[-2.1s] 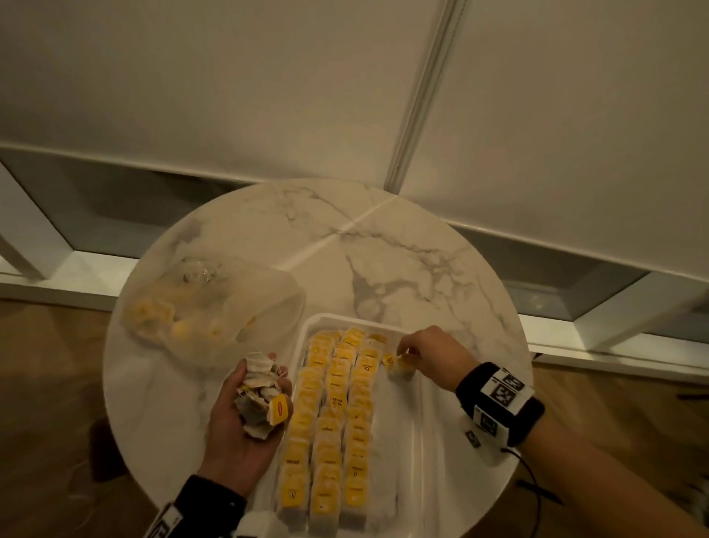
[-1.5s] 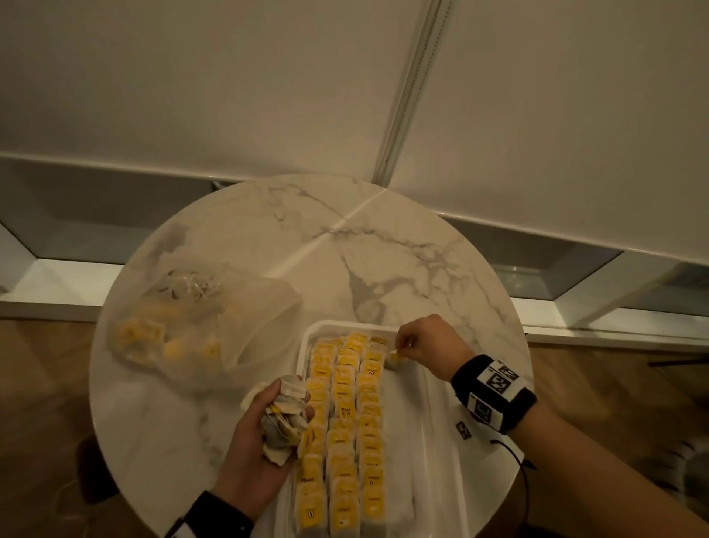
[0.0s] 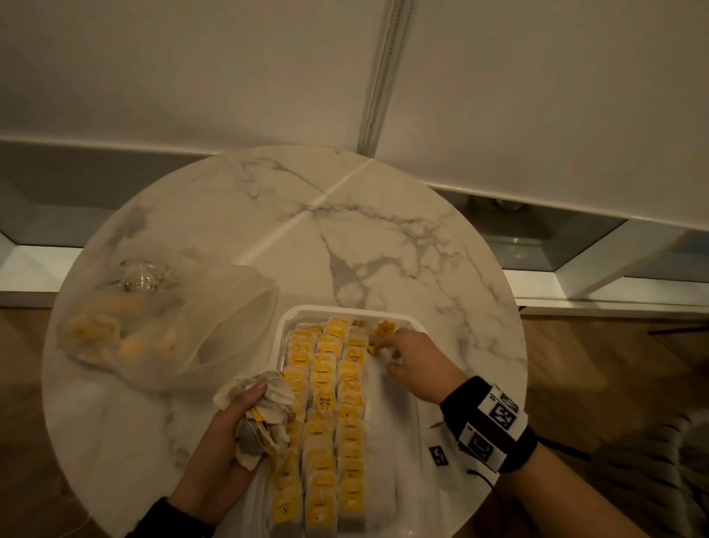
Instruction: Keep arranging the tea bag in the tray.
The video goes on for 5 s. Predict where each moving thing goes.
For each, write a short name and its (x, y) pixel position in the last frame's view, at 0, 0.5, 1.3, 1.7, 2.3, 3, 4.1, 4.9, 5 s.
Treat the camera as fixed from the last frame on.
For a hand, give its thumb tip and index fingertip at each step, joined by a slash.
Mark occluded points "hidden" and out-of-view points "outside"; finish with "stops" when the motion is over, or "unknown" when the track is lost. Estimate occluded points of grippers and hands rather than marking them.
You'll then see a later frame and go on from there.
bunch of tea bags: (261, 416) (266, 417) (268, 418) (288, 417) (304, 417) (296, 432) (258, 417) stops
tea bag with yellow tag: hidden hidden hidden (298, 370) (333, 372) (346, 383) (391, 368) (386, 356) (389, 348)
left hand: (266, 384)/(289, 391) (269, 386)/(291, 380) (270, 383)/(291, 381) (273, 354)/(306, 363) (330, 385)/(337, 378) (325, 390)/(340, 394) (280, 387)/(287, 380) (277, 387)/(290, 373) (274, 389)/(289, 375)
right hand: (391, 363)/(371, 350) (392, 363)/(369, 349) (353, 355)/(346, 345) (304, 374)/(313, 384) (337, 360)/(346, 372) (347, 382)/(342, 382) (394, 360)/(395, 358) (394, 343)/(387, 345) (395, 342)/(388, 344)

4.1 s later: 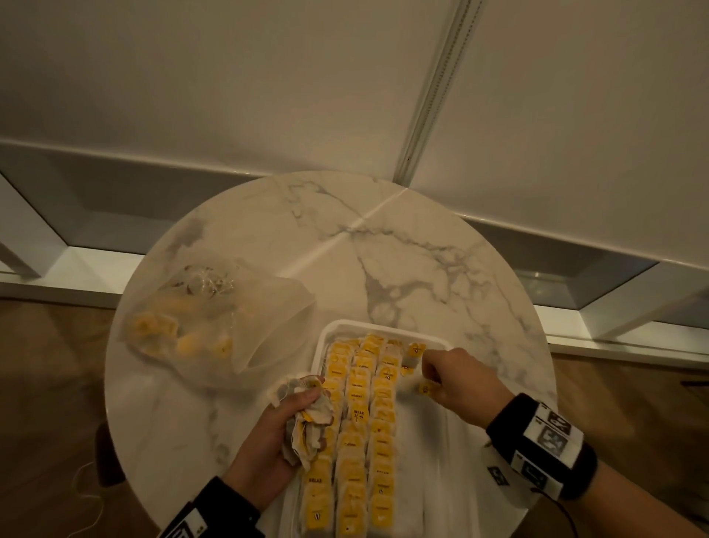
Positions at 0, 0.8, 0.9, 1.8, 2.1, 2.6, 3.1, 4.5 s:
bunch of tea bags: (305, 419) (307, 421) (306, 421) (308, 421) (308, 422) (309, 421) (311, 421) (329, 436)
tea bag with yellow tag: (425, 387) (420, 375) (424, 367) (420, 380) (413, 366) (414, 364) (414, 359) (420, 361)
left hand: (327, 392)/(331, 388) (323, 393)/(333, 382) (319, 394)/(332, 383) (322, 404)/(332, 383) (324, 402)/(332, 385) (332, 399)/(335, 386) (329, 404)/(337, 387) (358, 407)/(367, 405)
right hand: (427, 380)/(430, 378) (428, 363)/(421, 364) (429, 363)/(421, 364) (430, 367)/(425, 370) (423, 354)/(416, 354) (435, 342)/(426, 341) (428, 370)/(412, 366) (362, 399)/(366, 386)

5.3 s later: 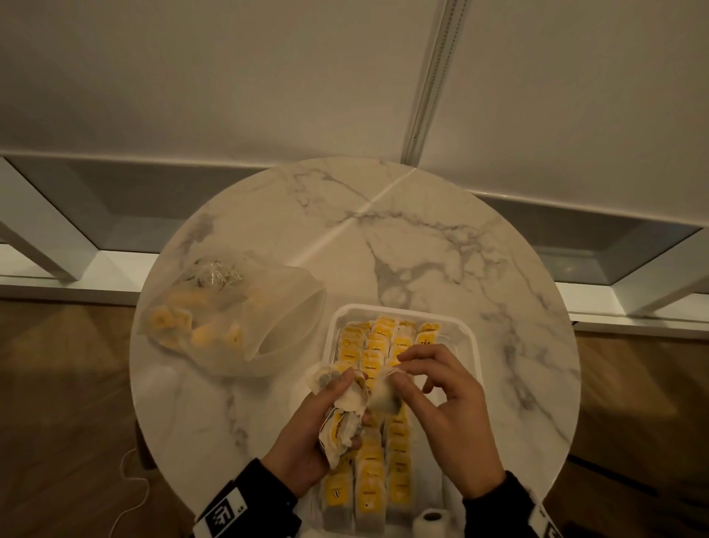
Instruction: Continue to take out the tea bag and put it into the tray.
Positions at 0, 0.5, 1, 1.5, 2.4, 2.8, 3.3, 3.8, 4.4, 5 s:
bunch of tea bags: (339, 415) (336, 413) (334, 414) (334, 416) (335, 408) (334, 408) (334, 395) (337, 400) (361, 410) (359, 406)
tea bag with yellow tag: (384, 392) (427, 373) (436, 371) (425, 368) (422, 351) (422, 350) (422, 348) (422, 348) hidden hidden
tea bag with yellow tag: hidden hidden hidden hidden hidden hidden hidden (347, 380) (392, 368) (421, 340)
left hand: (361, 371)/(368, 383) (357, 367)/(362, 383) (357, 369)/(359, 386) (354, 374)/(362, 383) (358, 382)/(365, 380) (349, 367)/(359, 374) (337, 350)/(370, 357) (338, 352)/(372, 357) (385, 371)/(395, 380) (376, 384)/(385, 371)
right hand: (393, 379)/(392, 380) (450, 376)/(434, 367) (448, 372)/(448, 373) (425, 367)/(426, 361) (430, 327)/(434, 325) (391, 353)/(399, 352) (320, 439)/(335, 408) (356, 379)/(356, 385) (402, 356)/(397, 354) (442, 330)/(437, 333)

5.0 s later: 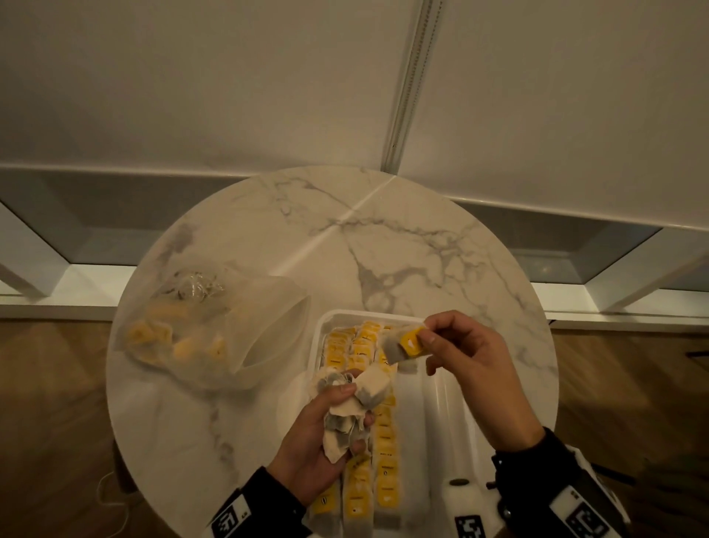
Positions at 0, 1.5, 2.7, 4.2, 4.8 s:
bunch of tea bags: (346, 413) (316, 409) (323, 413) (342, 426) (352, 443)
tea bag with yellow tag: (404, 344) (407, 364) (414, 359) stops
tea bag with yellow tag: (372, 384) (338, 380) (364, 394) (383, 419) (385, 432)
left hand: (362, 390)/(371, 376) (328, 402)/(335, 376) (347, 393)/(351, 384) (380, 424)/(372, 411) (391, 446)/(393, 432)
right hand: (425, 334)/(420, 337) (412, 350)/(406, 352) (366, 392)/(366, 389) (400, 394)/(384, 398) (386, 429)/(396, 418)

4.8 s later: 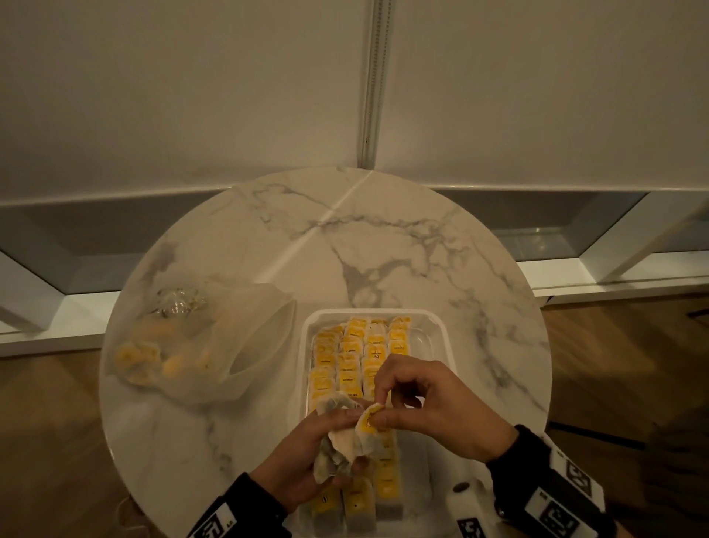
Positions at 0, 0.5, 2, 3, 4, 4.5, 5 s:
bunch of tea bags: (337, 439) (322, 424) (315, 422) (324, 425) (329, 424) (324, 425) (322, 427)
tea bag with yellow tag: (370, 425) (409, 378) (397, 367) hidden (393, 368) stops
tea bag with yellow tag: hidden hidden hidden (356, 399) (387, 351) (412, 346) (408, 383)
left hand: (371, 438)/(380, 424) (345, 399)/(351, 394) (338, 399)/(347, 394) (342, 395)/(353, 397) (350, 398)/(367, 399) (344, 402)/(359, 393) (341, 405)/(357, 394)
right hand: (371, 422)/(380, 410) (411, 372)/(421, 372) (391, 346)/(394, 347) (365, 387)/(365, 397) (393, 349)/(400, 355) (414, 344)/(417, 342) (410, 378)/(412, 377)

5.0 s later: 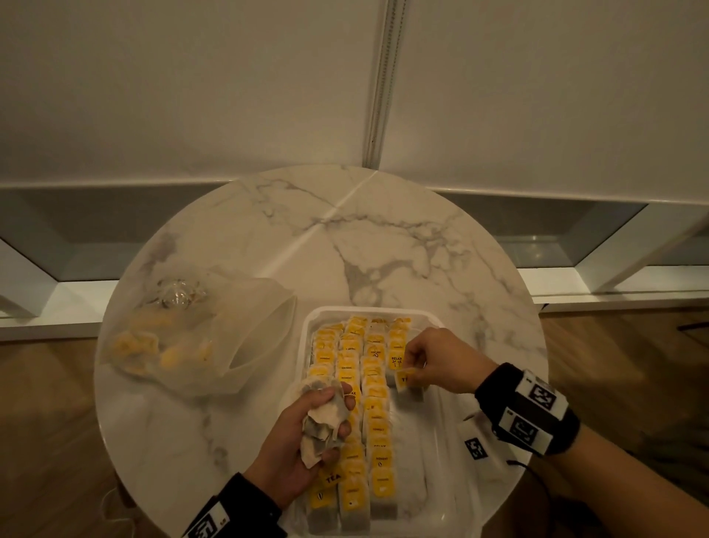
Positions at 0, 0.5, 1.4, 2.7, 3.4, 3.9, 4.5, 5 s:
tea bag with yellow tag: hidden hidden hidden (373, 368) (429, 333) (411, 397) (400, 389) (399, 389)
left hand: (343, 402)/(357, 392) (343, 401)/(353, 393) (343, 384)/(350, 389) (355, 389)/(357, 392) (352, 394)/(357, 397) (346, 393)/(351, 396) (344, 392)/(345, 396) (350, 397)/(355, 396)
right hand: (409, 378)/(411, 377) (395, 364)/(399, 360) (348, 371)/(363, 374) (376, 362)/(378, 364) (443, 324)/(438, 323) (408, 392)/(408, 391) (405, 373)/(401, 377) (399, 371)/(404, 351)

